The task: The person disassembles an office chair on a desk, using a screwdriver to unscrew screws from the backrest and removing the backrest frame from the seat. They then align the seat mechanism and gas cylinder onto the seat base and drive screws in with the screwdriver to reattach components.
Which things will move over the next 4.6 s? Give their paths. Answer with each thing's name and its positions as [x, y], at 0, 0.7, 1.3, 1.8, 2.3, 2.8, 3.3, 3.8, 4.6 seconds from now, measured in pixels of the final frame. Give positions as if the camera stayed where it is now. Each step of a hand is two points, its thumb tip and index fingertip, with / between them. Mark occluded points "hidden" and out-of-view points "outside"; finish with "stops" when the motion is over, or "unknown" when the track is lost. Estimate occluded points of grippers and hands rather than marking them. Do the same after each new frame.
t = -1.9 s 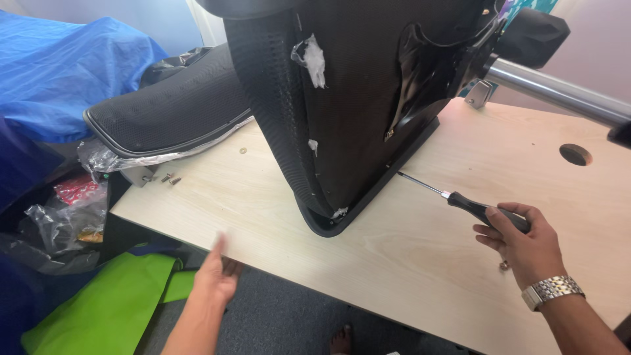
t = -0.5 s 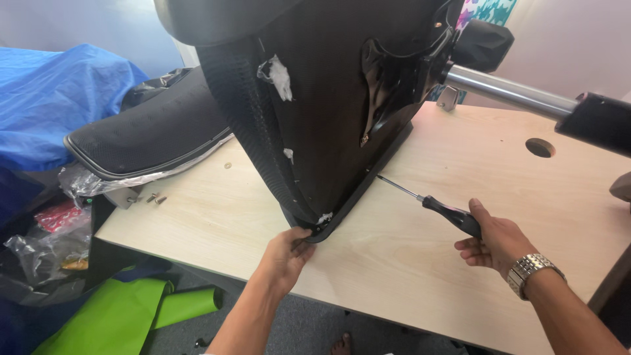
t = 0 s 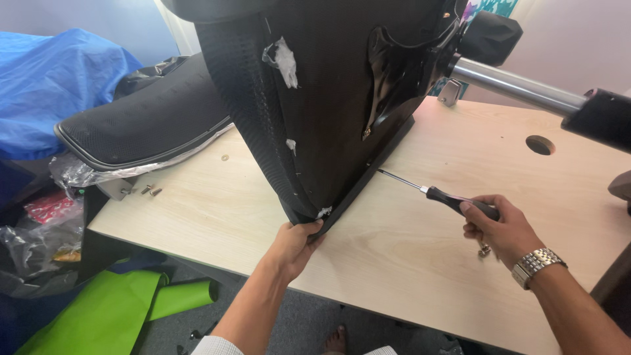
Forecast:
right hand: [465, 206]/[470, 208] [477, 189]/[471, 196] [473, 186]/[465, 200] [476, 191]/[472, 193] [476, 198]/[488, 187] [479, 187]/[469, 199] [478, 190]/[482, 177] [487, 188]/[471, 198] [467, 198]/[476, 187]

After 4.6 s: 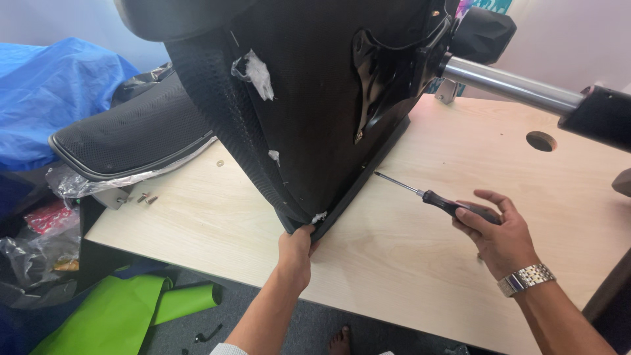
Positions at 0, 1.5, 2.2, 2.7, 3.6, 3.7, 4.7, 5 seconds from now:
black-handled screwdriver: [434, 199] [421, 200] stops
single metal screw: hidden hidden hidden [374, 174] [469, 215] [469, 214] [447, 205] [447, 205]
left hand: [311, 226]/[314, 226] [312, 228]/[317, 227] [312, 225]/[318, 224] [313, 224]/[317, 222] [311, 220]/[313, 228] [311, 221]/[311, 230] [297, 211]/[277, 202] [309, 224]/[296, 193]
right hand: [466, 208]/[475, 195] [415, 226]/[436, 215] [380, 166]/[376, 168] [386, 174]/[382, 177] [473, 221]/[480, 220] [474, 220]/[480, 220] [478, 126]/[483, 124] [508, 65]/[504, 73]

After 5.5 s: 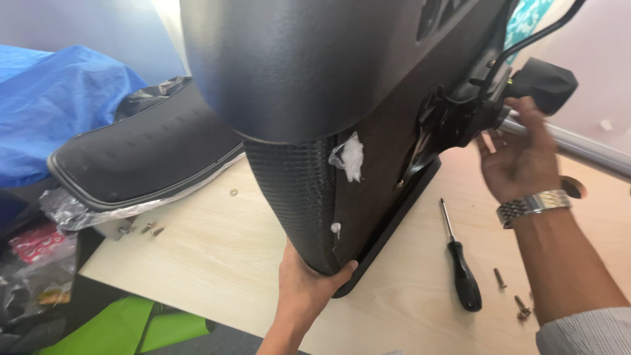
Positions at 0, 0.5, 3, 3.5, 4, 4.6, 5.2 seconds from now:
black chair seat with gas cylinder: [380, 148] [393, 139] outside hidden outside outside outside
left hand: [355, 265]/[314, 221] [357, 241]/[330, 221] unknown
right hand: [525, 102]/[514, 107] [574, 83]/[583, 108] unknown

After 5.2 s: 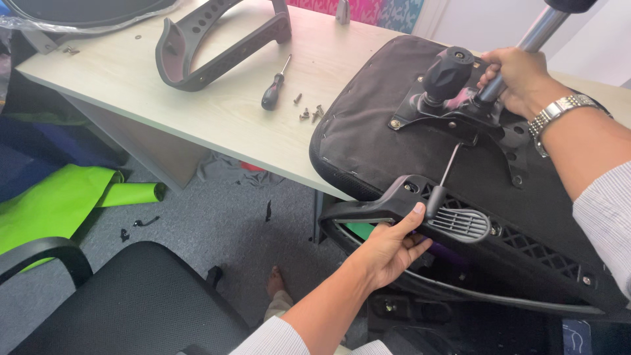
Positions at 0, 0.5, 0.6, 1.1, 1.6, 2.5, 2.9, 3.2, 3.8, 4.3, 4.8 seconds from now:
black chair seat with gas cylinder: [461, 148] [458, 145] [454, 146] [439, 124] stops
bunch of metal screws: [312, 114] [312, 114] [312, 114] [312, 114] [308, 119] [302, 115] [299, 113] [284, 94] [228, 82] [186, 51] [138, 60]
left hand: [420, 206]/[425, 212] [377, 208]/[375, 227] [342, 193]/[342, 208] [296, 144]/[281, 116] [307, 133]/[310, 105] [292, 129]/[302, 118] [297, 120]/[298, 119] [288, 100]/[287, 104] [217, 74]/[222, 75] [193, 54]/[206, 52] [139, 54]/[142, 55]
right hand: [475, 43]/[485, 51] [480, 57]/[492, 60] [470, 71]/[492, 70] [318, 125]/[325, 110] [317, 128]/[321, 106] [314, 119]/[317, 119] [304, 123]/[311, 117] [297, 89]/[299, 94] [253, 82]/[244, 83] [188, 34]/[180, 40] [157, 26]/[158, 24]

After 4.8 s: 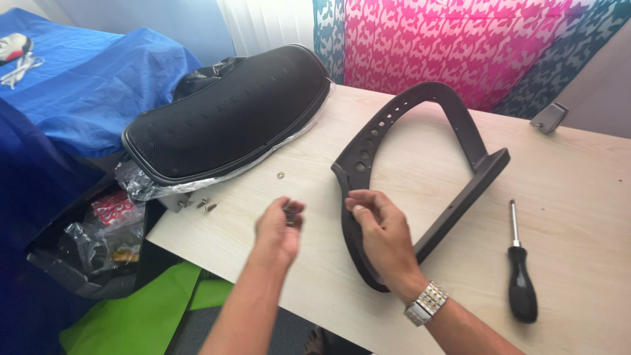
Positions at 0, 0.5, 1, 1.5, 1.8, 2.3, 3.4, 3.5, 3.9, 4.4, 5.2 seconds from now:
black plastic loop armrest frame: [416, 182] [409, 179] [405, 179] [398, 190] [394, 189] [420, 196] [420, 196] [420, 196] [404, 190] [283, 90] [216, 95]
bunch of metal screws: [291, 214] [242, 182] [242, 187] stops
left hand: [286, 200]/[289, 200] [257, 185]/[260, 185] [262, 186]/[260, 183] [290, 176]/[289, 167] [330, 181]/[324, 180] [426, 198]/[413, 179] [374, 213]/[345, 190] [351, 214]/[314, 206] [357, 226]/[356, 222] [276, 159]/[277, 150] [238, 141]/[242, 147]
right hand: [359, 207]/[350, 196] [348, 226]/[359, 219] [349, 232]/[360, 235] [434, 254]/[438, 244] [473, 299]/[481, 287] outside [486, 300]/[482, 306] [443, 275]/[436, 281] [385, 256]/[396, 255] [322, 185]/[347, 158] [334, 227]/[347, 219]

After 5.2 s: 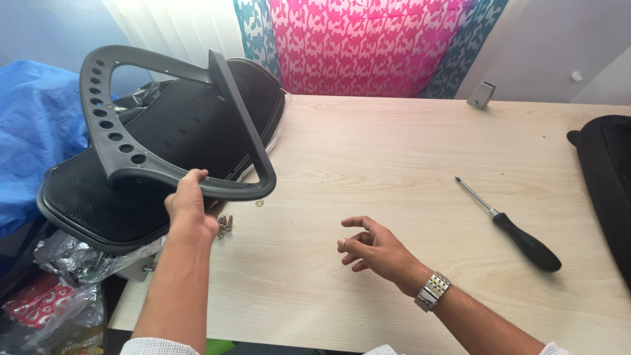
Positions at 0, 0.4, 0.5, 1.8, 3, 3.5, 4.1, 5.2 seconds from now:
black plastic loop armrest frame: [173, 123] [169, 125] [163, 126] [135, 135] [143, 128] [130, 87] [128, 95] [145, 125]
left hand: [202, 172]/[207, 178] [194, 184]/[199, 188] [172, 180]/[174, 182] [78, 185]/[74, 182] [153, 148]/[117, 143] [106, 124]/[89, 134] [113, 136]/[149, 157] [165, 126]/[181, 146]
right hand: [341, 240]/[345, 226] [350, 249]/[350, 237] [350, 248]/[350, 237] [348, 238]/[347, 230] [390, 234]/[390, 227] [384, 233]/[384, 226] [386, 223]/[387, 216] [390, 226]/[390, 218]

